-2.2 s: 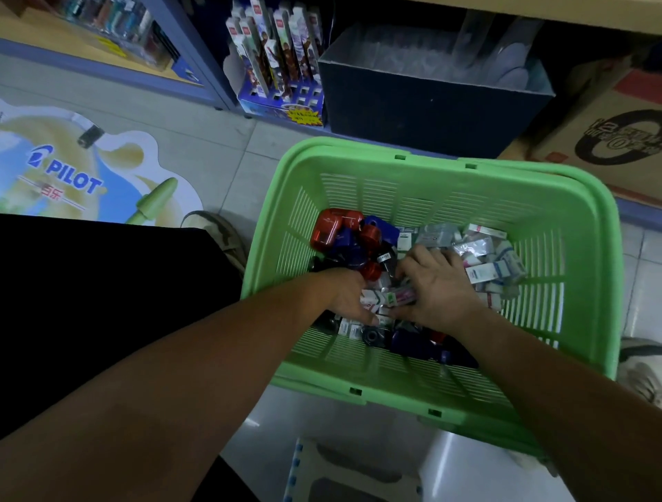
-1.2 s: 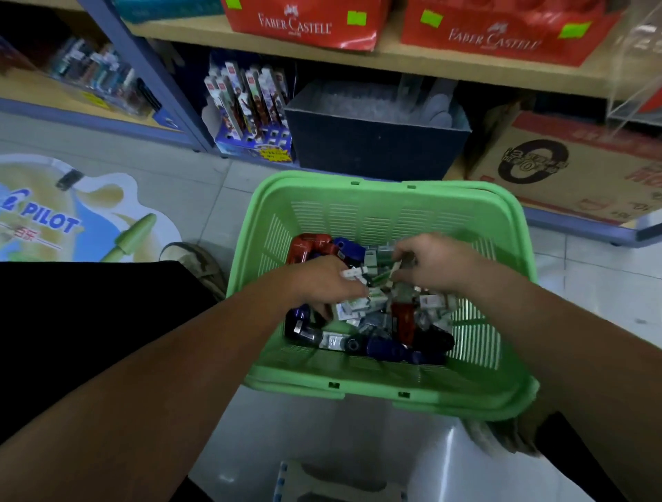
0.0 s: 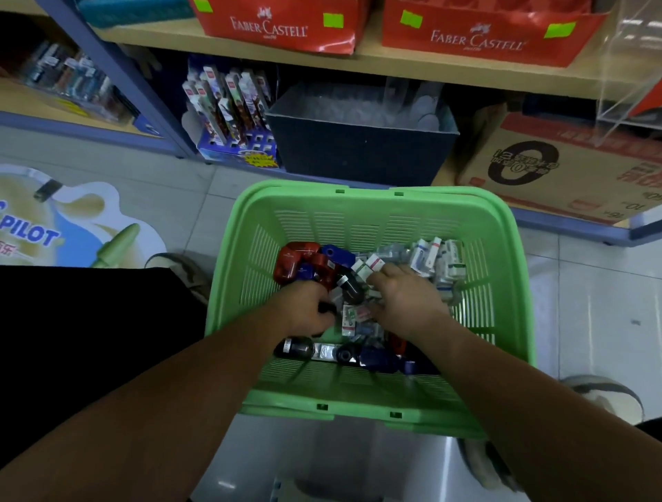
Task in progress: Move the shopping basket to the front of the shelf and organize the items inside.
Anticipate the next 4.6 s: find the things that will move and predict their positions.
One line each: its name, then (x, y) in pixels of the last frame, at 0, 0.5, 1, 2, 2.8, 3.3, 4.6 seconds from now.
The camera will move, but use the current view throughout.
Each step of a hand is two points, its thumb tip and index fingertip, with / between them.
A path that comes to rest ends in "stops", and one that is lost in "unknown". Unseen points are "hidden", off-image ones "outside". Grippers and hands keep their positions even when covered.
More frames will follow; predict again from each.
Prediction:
left hand: (331, 318)/(329, 313) (313, 297)/(318, 293) (336, 326)/(337, 314) (359, 335)/(344, 303) (363, 332)/(327, 288) (353, 291)/(334, 292) (388, 327)/(364, 301)
right hand: (368, 303)/(368, 275) (340, 309)/(341, 293) (394, 260)/(403, 253) (370, 296)/(381, 279) (371, 306)/(385, 254) (370, 292)/(379, 275) (404, 276)/(404, 270)

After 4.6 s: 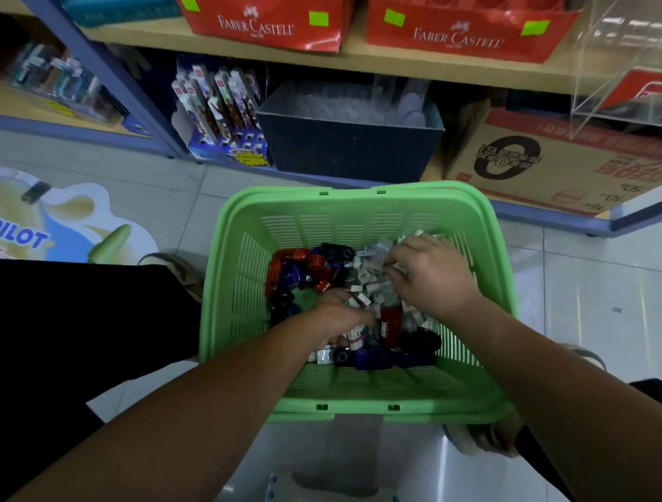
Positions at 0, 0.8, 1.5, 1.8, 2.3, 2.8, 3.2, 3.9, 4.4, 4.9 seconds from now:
red pencil sharpener: (390, 324) (390, 324) (390, 324) (390, 324) (390, 324) (390, 324) (390, 324) (390, 324) (387, 322) (374, 313)
blue pencil sharpener: (373, 358) (373, 358) (373, 358) (373, 358) (367, 354) (318, 335) (318, 335) (318, 335) hidden hidden
dark blue pencil sharpener: (415, 358) (415, 358) (415, 358) (415, 358) (411, 359) (407, 359) (404, 360) (318, 302) (318, 302) hidden
handful of wrapped white erasers: (359, 316) (422, 250) (397, 266) hidden hidden hidden hidden hidden hidden hidden
left hand: (378, 320)/(355, 296) (423, 281)/(432, 239) (352, 274)/(369, 264) (358, 346)/(359, 335) (373, 362)/(371, 338) (322, 301)/(329, 279) (298, 317)/(317, 313) (292, 299)/(302, 291) (333, 359)/(330, 353) (340, 340)/(333, 342)
right hand: (392, 269)/(392, 264) (445, 263)/(452, 243) (391, 312)/(399, 294) (402, 357)/(393, 333) (400, 354)/(395, 338) (402, 367)/(397, 356) (416, 364)/(386, 351) (322, 318)/(309, 300) (391, 334)/(387, 316) (375, 329)/(375, 303)

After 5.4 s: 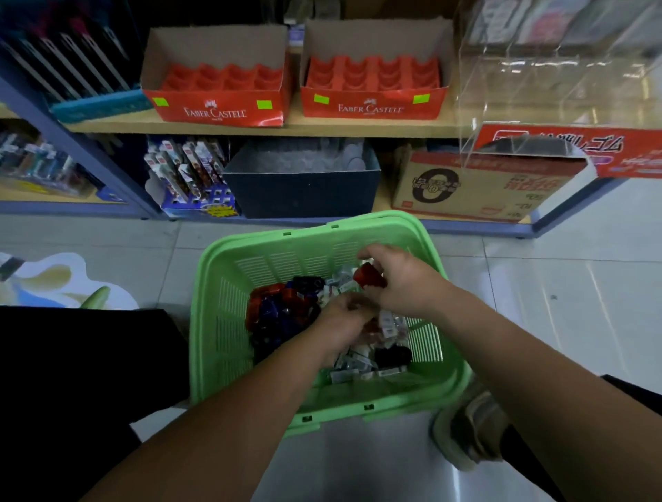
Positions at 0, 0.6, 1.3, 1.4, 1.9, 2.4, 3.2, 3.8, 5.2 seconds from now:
red pencil sharpener: (368, 275) (378, 296) (330, 322) (313, 331) hidden hidden hidden hidden hidden
black pencil sharpener: (393, 357) (393, 356) (288, 291) (280, 286) (271, 290) stops
left hand: (374, 311)/(371, 309) (383, 365)/(385, 359) (285, 301)/(287, 296) (275, 303)/(275, 289) (309, 372)/(323, 366) (294, 384)/(307, 377) (344, 356)/(348, 349) (311, 360)/(316, 340) (363, 352)/(357, 354)
right hand: (366, 291)/(358, 257) (374, 314)/(365, 285) (326, 335)/(327, 317) (311, 345)/(312, 326) (330, 348)/(327, 337) (353, 358)/(350, 343) (351, 320)/(344, 306) (336, 321)/(330, 315) (356, 311)/(354, 300)

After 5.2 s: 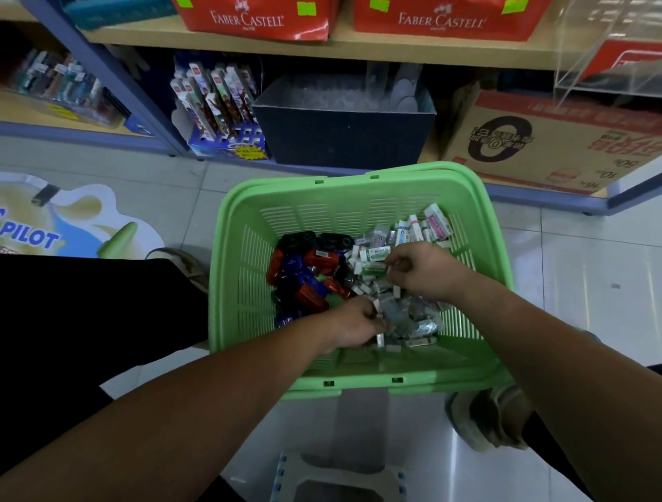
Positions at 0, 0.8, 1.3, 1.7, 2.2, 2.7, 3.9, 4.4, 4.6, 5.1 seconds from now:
smoky black pencil sharpener: hidden hidden hidden hidden hidden hidden (348, 291) (351, 297) (353, 307) (360, 337)
left hand: (388, 321)/(382, 321) (373, 351)/(373, 329) (366, 343)/(371, 337) (390, 341)/(388, 337) (425, 349)/(419, 334) (350, 321)/(359, 311) (323, 307)/(329, 301) (341, 291)/(350, 272) (334, 308)/(345, 287) (316, 297)/(315, 300)
right hand: (387, 276)/(385, 264) (385, 345)/(371, 288) (420, 314)/(404, 301) (411, 293)/(398, 276) (410, 302)/(401, 285) (396, 315)/(393, 299) (358, 329)/(352, 327) (383, 299)/(376, 288) (352, 314)/(346, 300) (349, 317)/(335, 305)

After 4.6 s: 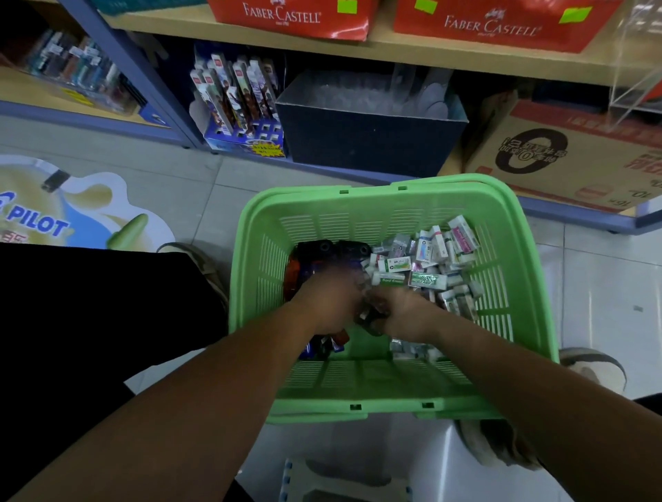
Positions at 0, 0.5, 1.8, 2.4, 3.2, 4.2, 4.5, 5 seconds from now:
smoky black pencil sharpener: (369, 316) (374, 347) (374, 347) (374, 347) hidden hidden hidden hidden
left hand: (349, 315)/(361, 294) (332, 305)/(331, 307) (346, 322)/(346, 303) (347, 288)/(358, 252) (333, 323)/(330, 317) (352, 305)/(337, 299) (342, 307)/(339, 304) (369, 298)/(363, 269)
right hand: (368, 325)/(363, 308) (365, 326)/(350, 312) (365, 321)/(361, 294) (377, 311)/(377, 291) (387, 301)/(378, 272) (375, 288)/(379, 271) (381, 295)/(382, 275) (383, 317)/(372, 312)

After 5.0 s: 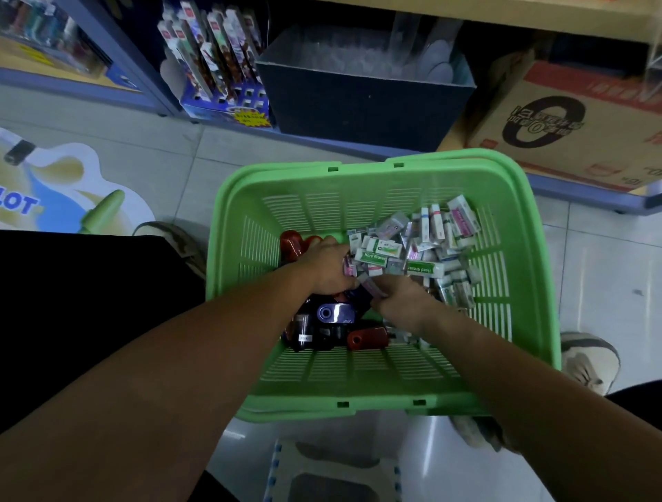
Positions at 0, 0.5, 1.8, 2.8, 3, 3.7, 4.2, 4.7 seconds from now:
left hand: (360, 283)/(354, 252) (346, 282)/(347, 265) (357, 313)/(366, 300) (359, 311)/(351, 269) (368, 310)/(350, 276) (371, 308)/(361, 281) (357, 305)/(370, 282) (317, 302)/(337, 286)
right hand: (374, 304)/(363, 297) (367, 301)/(354, 295) (408, 298)/(402, 280) (407, 326)/(402, 285) (407, 326)/(404, 286) (399, 303)/(404, 279) (377, 321)/(371, 301) (362, 345)/(362, 327)

